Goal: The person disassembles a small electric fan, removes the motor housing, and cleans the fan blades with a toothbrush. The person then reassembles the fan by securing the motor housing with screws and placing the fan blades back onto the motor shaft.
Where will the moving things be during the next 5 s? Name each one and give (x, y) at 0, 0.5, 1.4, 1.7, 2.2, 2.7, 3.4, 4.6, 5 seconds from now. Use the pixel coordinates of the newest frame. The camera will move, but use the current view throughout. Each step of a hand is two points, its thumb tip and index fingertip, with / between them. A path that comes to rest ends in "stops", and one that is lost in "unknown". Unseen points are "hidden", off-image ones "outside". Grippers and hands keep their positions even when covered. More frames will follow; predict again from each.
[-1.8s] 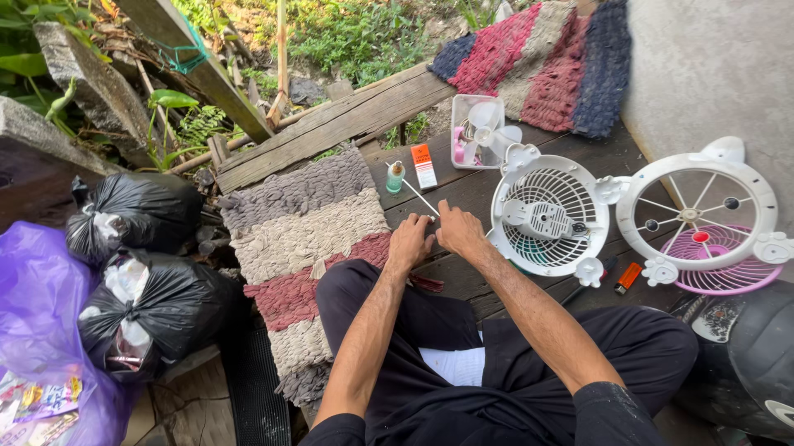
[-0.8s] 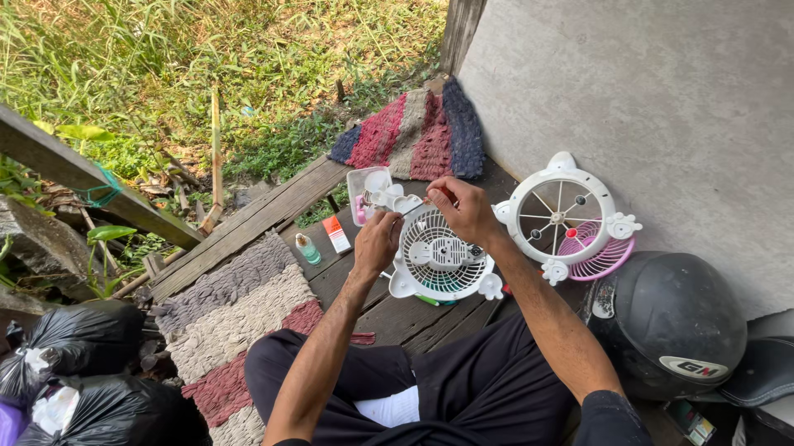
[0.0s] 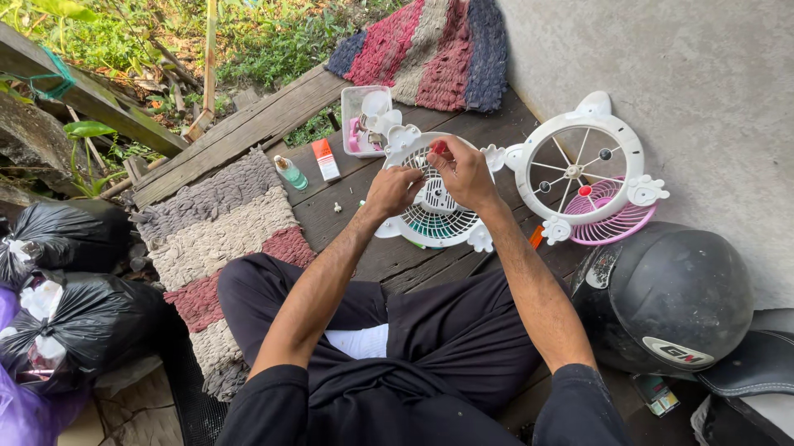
red-handled screwdriver: (432, 157) (426, 154) (423, 155) (418, 156) (415, 163) hidden hidden hidden hidden
left hand: (422, 184)/(419, 182) (418, 181)/(412, 184) (419, 181)/(415, 185) (418, 181)/(415, 185) (415, 185)/(412, 184) (417, 185)/(418, 181) (412, 171)/(409, 160) (411, 181)/(408, 167) (412, 175)/(407, 165)
right hand: (427, 155)/(433, 145) (421, 152)/(425, 143) (418, 152)/(420, 134) (419, 156)/(411, 138) (409, 162)/(424, 158) (413, 166)/(415, 159) (404, 170)/(414, 159) stops

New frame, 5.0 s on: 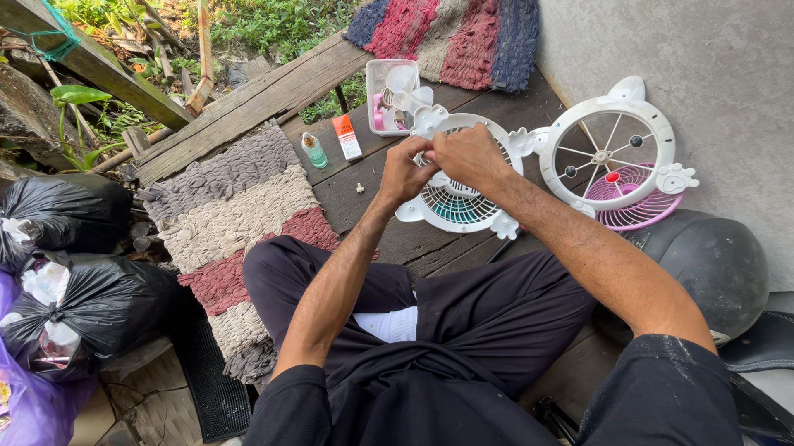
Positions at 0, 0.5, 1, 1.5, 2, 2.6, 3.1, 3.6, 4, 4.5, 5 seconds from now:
red-handled screwdriver: hidden hidden hidden hidden hidden (388, 139) (355, 160) (357, 169) (354, 167) (347, 163) (348, 159)
left hand: (443, 161)/(438, 150) (432, 169)/(425, 145) (406, 195)/(412, 162) (402, 195)/(410, 162) (406, 196)/(407, 169) (351, 186)/(349, 176) (361, 203)/(359, 185) (367, 202)/(361, 183) (364, 198)/(363, 191) stops
right hand: (428, 157)/(449, 149) (429, 158)/(443, 147) (419, 162)/(448, 154) (413, 158)/(444, 161) (429, 144)/(458, 139) (396, 109)/(411, 115) (370, 175)/(382, 177) (378, 199)/(384, 189) (375, 200)/(381, 192) (367, 203)/(370, 188) (394, 183)/(399, 171)

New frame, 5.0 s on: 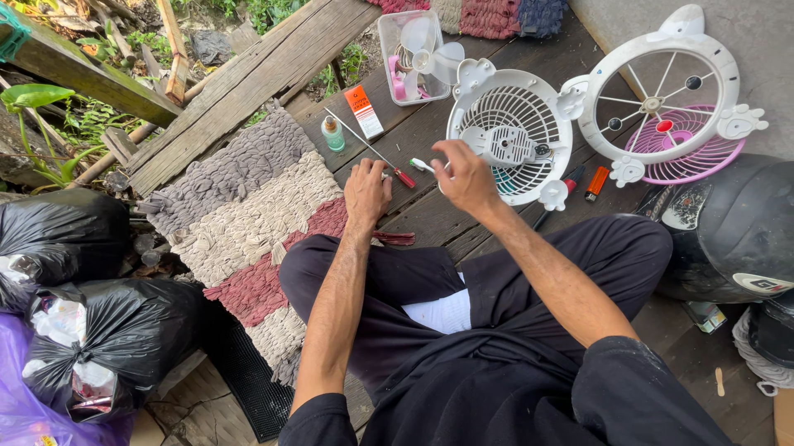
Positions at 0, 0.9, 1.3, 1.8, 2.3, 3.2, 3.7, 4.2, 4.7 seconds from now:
white rear fan grille with motor housing: (510, 138) (503, 134) (488, 132) (486, 129) (482, 131) (484, 129) (484, 135) (502, 140) (504, 143)
left hand: (389, 180)/(385, 167) (514, 170)/(530, 143) (503, 150)/(519, 132) (512, 157)/(520, 133) (513, 153)/(514, 131) (512, 152)/(516, 126) (508, 152)/(512, 128) (524, 158)/(532, 130) (399, 174)/(392, 156)
right hand: (434, 163)/(437, 148) (554, 126)/(586, 96) (543, 132)/(570, 94) (551, 130)/(548, 114) (540, 136)/(545, 127) (547, 125)/(547, 121) (542, 127)/(545, 119) (552, 122)/(555, 117) (528, 145)/(529, 139)

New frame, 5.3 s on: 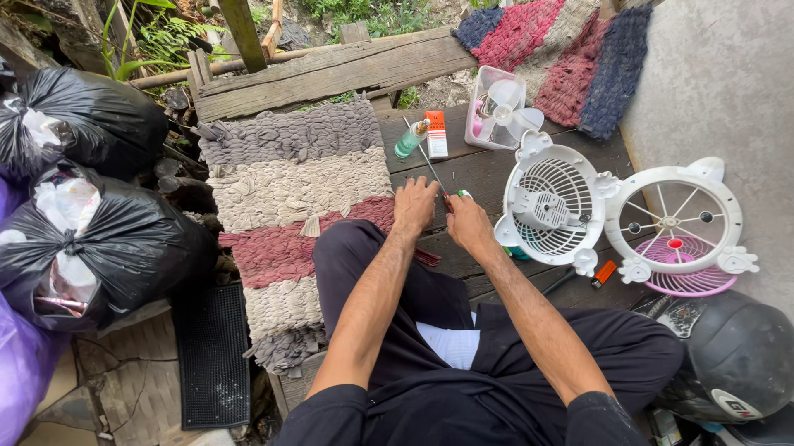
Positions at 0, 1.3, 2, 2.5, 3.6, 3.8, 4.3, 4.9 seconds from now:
red-handled screwdriver: (431, 167) (439, 177) (478, 168) (523, 160) (593, 168) (584, 166) (579, 163) (577, 162)
white rear fan grille with motor housing: (555, 204) (555, 204) (555, 204) (555, 204) (535, 192) stops
left hand: (431, 201)/(435, 185) (447, 199)/(437, 199) (482, 197)/(477, 207) (519, 210)/(508, 216) (510, 219)/(529, 182) (520, 221)/(546, 181) (519, 216)/(531, 192) (515, 215)/(526, 192)
right hand: (449, 215)/(449, 203) (454, 200)/(461, 196) (486, 212)/(487, 209) (539, 212)/(533, 211) (598, 194)/(587, 197) (591, 191)/(581, 195) stops

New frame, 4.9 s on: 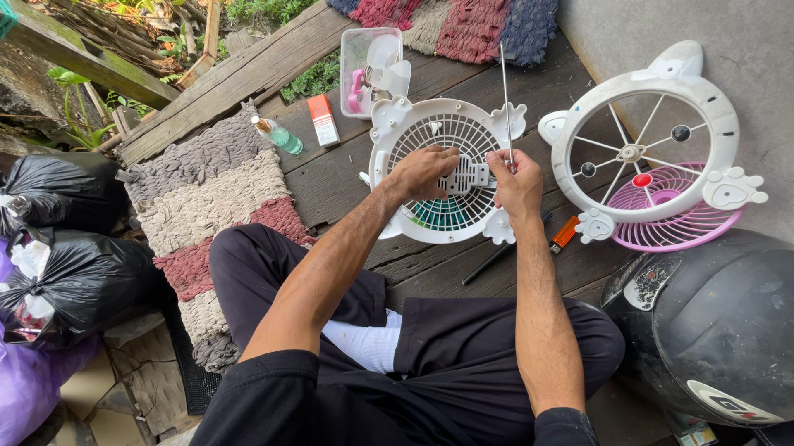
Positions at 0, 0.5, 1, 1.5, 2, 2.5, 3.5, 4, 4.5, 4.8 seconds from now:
red-handled screwdriver: (507, 119) (508, 118) (503, 114) (498, 117) (499, 118) (497, 119) (491, 118) (443, 140) (339, 170) (326, 174)
left hand: (445, 200)/(453, 170) (448, 193)/(457, 159) (447, 191)/(455, 161) (448, 191)/(458, 162) (451, 196)/(463, 147) (451, 179)/(464, 146) (477, 200)/(478, 146) (432, 182)/(426, 168) (341, 187)/(334, 180) (347, 186)/(339, 177)
right hand: (489, 153)/(489, 162) (490, 150)/(491, 159) (491, 148)/(488, 156) (488, 150)/(487, 156) (492, 151)/(488, 155) (490, 152)/(488, 156) (485, 157)/(485, 160) (445, 178)/(446, 184) (365, 202)/(357, 201) (340, 201)/(343, 198)

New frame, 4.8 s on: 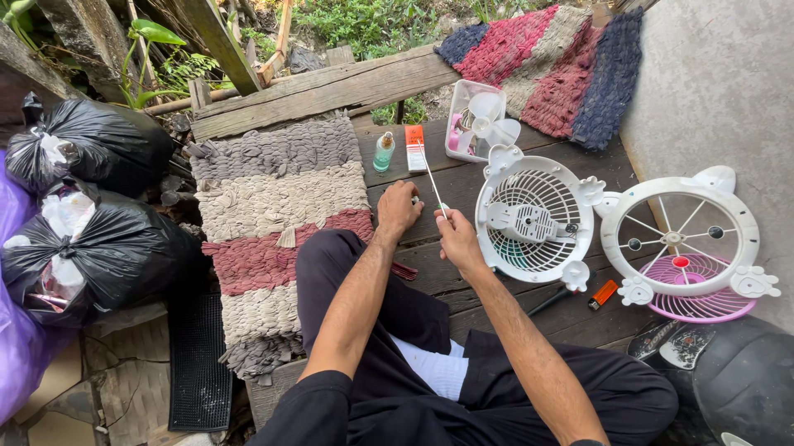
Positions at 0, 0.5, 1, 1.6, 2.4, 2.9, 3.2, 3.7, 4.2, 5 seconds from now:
red-handled screwdriver: (437, 191) (433, 174) (426, 179) (423, 214) (423, 214) (423, 214) (423, 214) (423, 214) hidden hidden
translucent three-blade fan propeller: (483, 126) (483, 126) (483, 126) (483, 126) (480, 121) (513, 89) (528, 101) (539, 157) (526, 181) (515, 189)
left hand: (422, 204)/(415, 194) (422, 203)/(417, 191) (420, 199)/(418, 187) (434, 184)/(430, 174) (443, 181)/(439, 173) (451, 186)/(449, 176) (472, 180)/(470, 165) (524, 172)/(509, 141) (508, 205)/(514, 202) (501, 214)/(506, 212)
right hand: (439, 218)/(434, 215) (427, 208)/(436, 198) (420, 209)/(432, 191) (457, 167)/(464, 157) (498, 124)/(512, 110) (538, 102)/(553, 82) (564, 126)/(580, 107) (593, 177)/(594, 168) (569, 227)/(584, 193) (553, 231)/(547, 218)

